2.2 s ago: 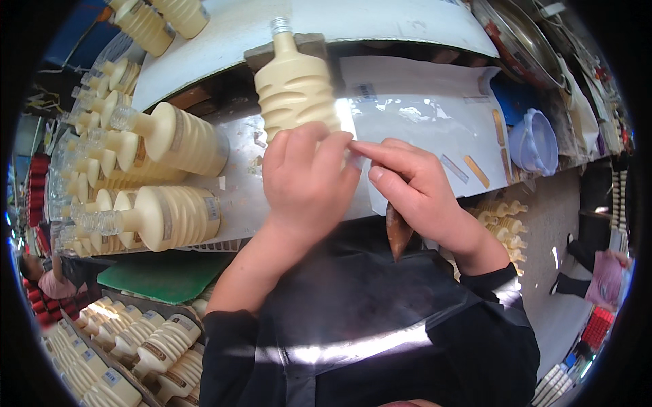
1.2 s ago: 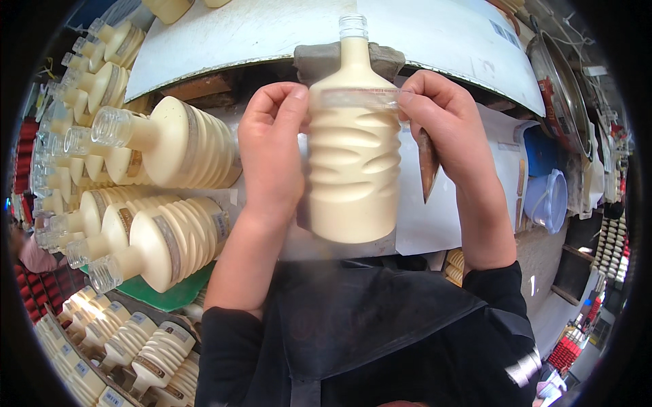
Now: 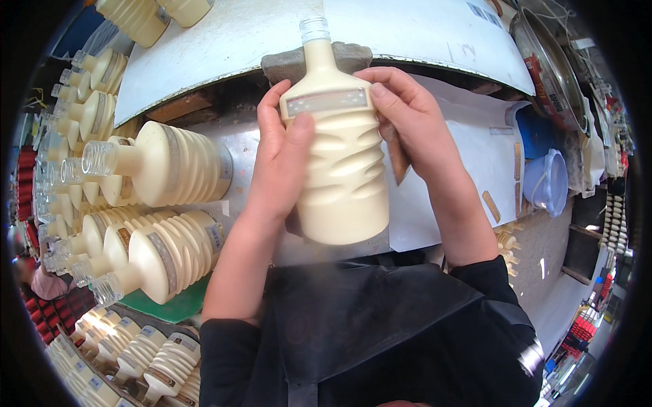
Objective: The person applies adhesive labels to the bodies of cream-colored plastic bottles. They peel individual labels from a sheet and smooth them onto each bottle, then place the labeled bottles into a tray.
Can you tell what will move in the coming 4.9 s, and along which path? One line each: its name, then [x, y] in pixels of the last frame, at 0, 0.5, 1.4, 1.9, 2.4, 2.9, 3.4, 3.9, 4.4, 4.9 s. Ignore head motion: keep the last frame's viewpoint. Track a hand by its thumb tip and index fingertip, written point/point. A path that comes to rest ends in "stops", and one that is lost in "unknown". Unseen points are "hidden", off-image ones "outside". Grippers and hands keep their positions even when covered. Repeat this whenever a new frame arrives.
brown scraper card: [396, 155] [386, 159] [400, 150] [398, 152] [393, 154] [415, 170] [387, 208] [398, 161] [391, 159] [370, 108]
long narrow strip label: [326, 102] [330, 101] [332, 101] [335, 102] [336, 102] [341, 101] [322, 104] [325, 103] [330, 103] [315, 104]
left hand: [307, 107]/[290, 85] [310, 92]/[297, 82] [246, 96]/[306, 85] [272, 93]/[311, 82] [294, 96]/[313, 86] [331, 142]/[305, 102] [311, 141]/[307, 106] [289, 108]/[286, 87] [285, 99]/[300, 86] [269, 94]/[300, 84]
right hand: [370, 84]/[354, 81] [358, 87]/[355, 84] [383, 81]/[352, 78] [376, 85]/[353, 85] [368, 88]/[353, 85] [382, 115]/[363, 108] [358, 147]/[359, 105] [374, 87]/[360, 84] [363, 90]/[357, 89] [383, 96]/[375, 66]

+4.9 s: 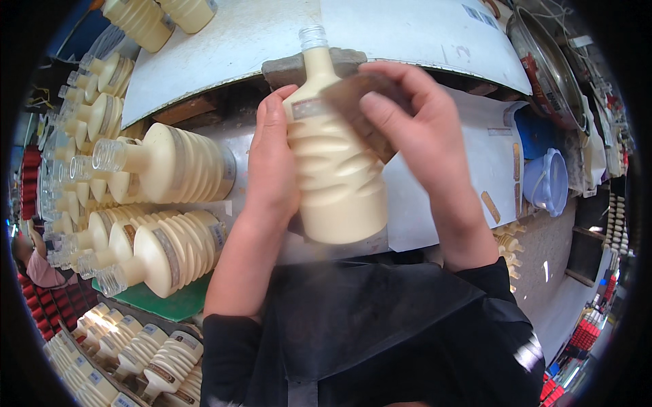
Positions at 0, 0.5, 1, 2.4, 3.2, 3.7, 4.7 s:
cream ribbed bottle: [334, 156] [329, 156] [333, 156] [335, 157] [337, 155] [333, 140] [333, 155]
brown scraper card: [365, 110] [347, 87] [326, 62] [381, 147] [399, 88] [393, 90] [380, 95]
long narrow strip label: [314, 107] [332, 102] [318, 108] [328, 110] [331, 107] [328, 110] [322, 105]
left hand: [270, 98]/[300, 88] [250, 96]/[308, 85] [262, 89]/[313, 87] [287, 96]/[300, 86] [286, 105]/[311, 94] [274, 124]/[292, 102] [336, 168]/[277, 110]
right hand: [376, 98]/[369, 70] [343, 154]/[321, 129] [349, 53]/[348, 14] [352, 91]/[342, 89] [401, 83]/[397, 71] [278, 162]/[270, 150] [386, 106]/[389, 85]

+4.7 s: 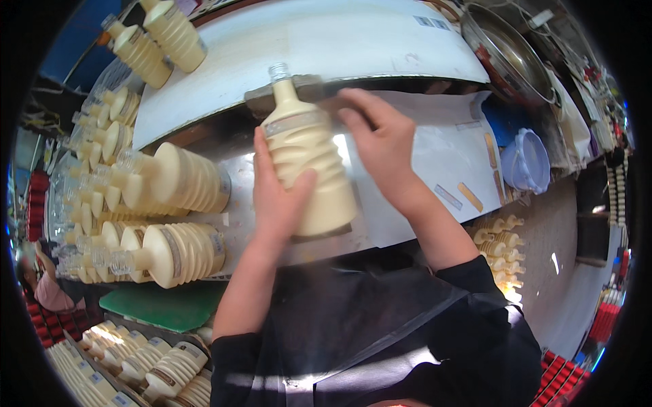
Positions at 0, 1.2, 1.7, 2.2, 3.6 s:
brown scraper card: [336, 107] [382, 138] [392, 184] [406, 263] hidden
long narrow strip label: [293, 123] [278, 122] [285, 122] [289, 119] [293, 116]
barcode label: [361, 125] [361, 125] [356, 126] [395, 195] [325, 201]
left hand: [309, 172]/[259, 131] [295, 172]/[253, 135] [303, 178]/[252, 145] [304, 200]/[261, 159] [300, 193]/[277, 175]
right hand: [342, 114]/[342, 97] [391, 123]/[384, 121] [387, 152]/[377, 130] [408, 236]/[406, 201] [336, 232]/[326, 219]

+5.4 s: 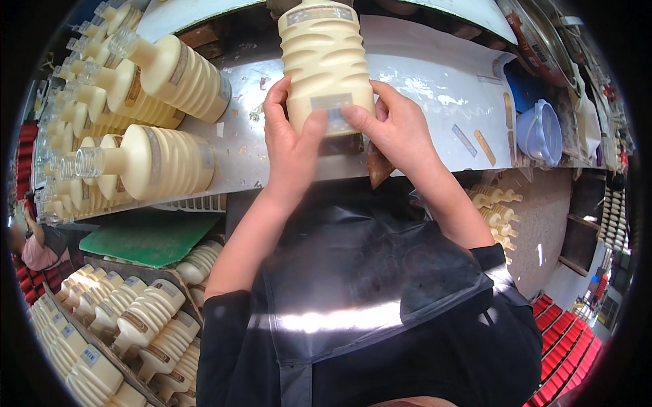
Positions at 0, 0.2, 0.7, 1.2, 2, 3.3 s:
brown scraper card: [378, 166] [379, 166] [384, 166] [380, 166] [344, 124] [382, 110]
barcode label: [332, 113] [332, 113] [334, 113] [334, 113] [345, 104] [348, 109]
left hand: [323, 110]/[288, 79] [323, 110]/[287, 80] [325, 112]/[289, 80] [329, 114]/[287, 81] [305, 114]/[293, 83] [338, 98]/[292, 72]
right hand: [341, 110]/[360, 87] [344, 111]/[362, 91] [347, 113]/[362, 96] [347, 111]/[364, 89] [353, 131]/[348, 112] [383, 97]/[393, 90]

